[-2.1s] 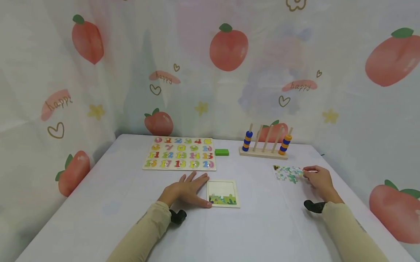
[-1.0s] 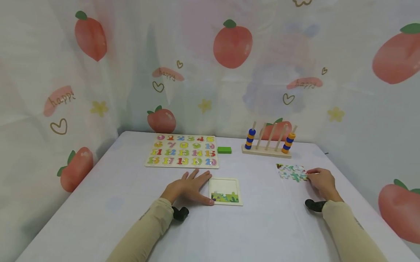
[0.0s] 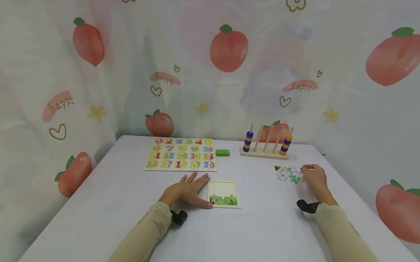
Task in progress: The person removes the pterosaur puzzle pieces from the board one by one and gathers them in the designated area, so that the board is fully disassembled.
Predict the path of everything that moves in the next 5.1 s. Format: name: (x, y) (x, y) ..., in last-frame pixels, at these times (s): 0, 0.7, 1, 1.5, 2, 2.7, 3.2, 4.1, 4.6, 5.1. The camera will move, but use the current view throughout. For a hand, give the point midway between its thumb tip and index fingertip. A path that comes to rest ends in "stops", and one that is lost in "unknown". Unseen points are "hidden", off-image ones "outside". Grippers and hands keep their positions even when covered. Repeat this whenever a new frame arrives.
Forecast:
right hand: (312, 167) (280, 161) (267, 160) (252, 166) (234, 178) (224, 194) (222, 198) (222, 197) (222, 195) (224, 190)

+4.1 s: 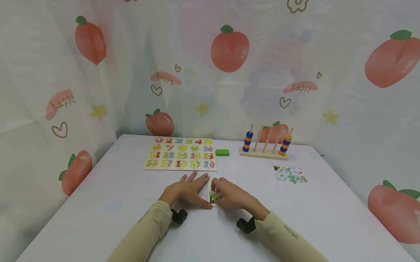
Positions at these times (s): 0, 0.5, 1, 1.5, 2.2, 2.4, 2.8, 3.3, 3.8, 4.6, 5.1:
green jigsaw corner piece with dark patch: (214, 198) (214, 197) (216, 194) (231, 184) (251, 185) (257, 184) (268, 185) (285, 185) (290, 187) (285, 187) (285, 188)
right hand: (221, 197) (221, 195) (224, 190) (239, 180) (260, 179) (265, 178) (275, 177) (290, 177) (297, 180) (293, 181) (285, 176)

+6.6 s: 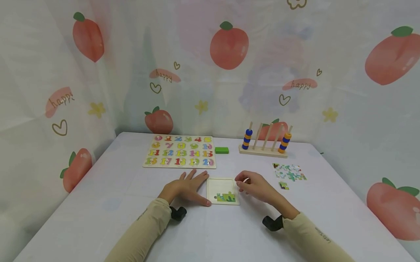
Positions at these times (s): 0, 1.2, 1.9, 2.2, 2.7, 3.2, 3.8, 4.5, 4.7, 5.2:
green and light blue jigsaw edge piece: (222, 197) (222, 197) (222, 196) (222, 198) (224, 196) (233, 187) (253, 173) (274, 168) (281, 168) (293, 174)
right hand: (243, 182) (231, 195) (232, 196) (232, 195) (233, 191) (243, 181) (262, 169) (283, 163) (290, 163) (303, 169)

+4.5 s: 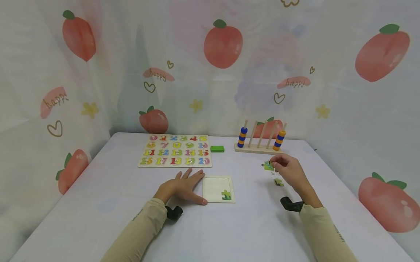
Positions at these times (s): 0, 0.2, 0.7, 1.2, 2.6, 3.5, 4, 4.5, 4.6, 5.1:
green and light blue jigsaw edge piece: (268, 166) (275, 166) (287, 171) (289, 180) (290, 184) stops
right hand: (278, 161) (284, 161) (297, 166) (299, 176) (281, 168) (244, 177) (234, 189) (232, 193) (232, 192) (235, 186)

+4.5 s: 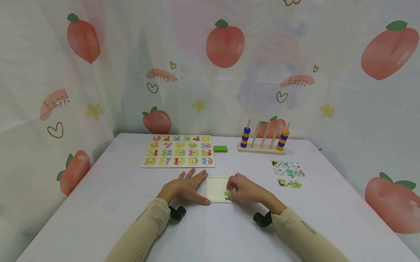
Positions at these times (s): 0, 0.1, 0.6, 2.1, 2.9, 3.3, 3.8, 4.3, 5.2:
green jigsaw corner piece with leaf pattern: (228, 195) (228, 194) (231, 192) (271, 178) (290, 176) (295, 177) (299, 179) (305, 178) hidden
right hand: (235, 193) (235, 192) (239, 186) (278, 172) (295, 171) (300, 172) (306, 173) (312, 174) unknown

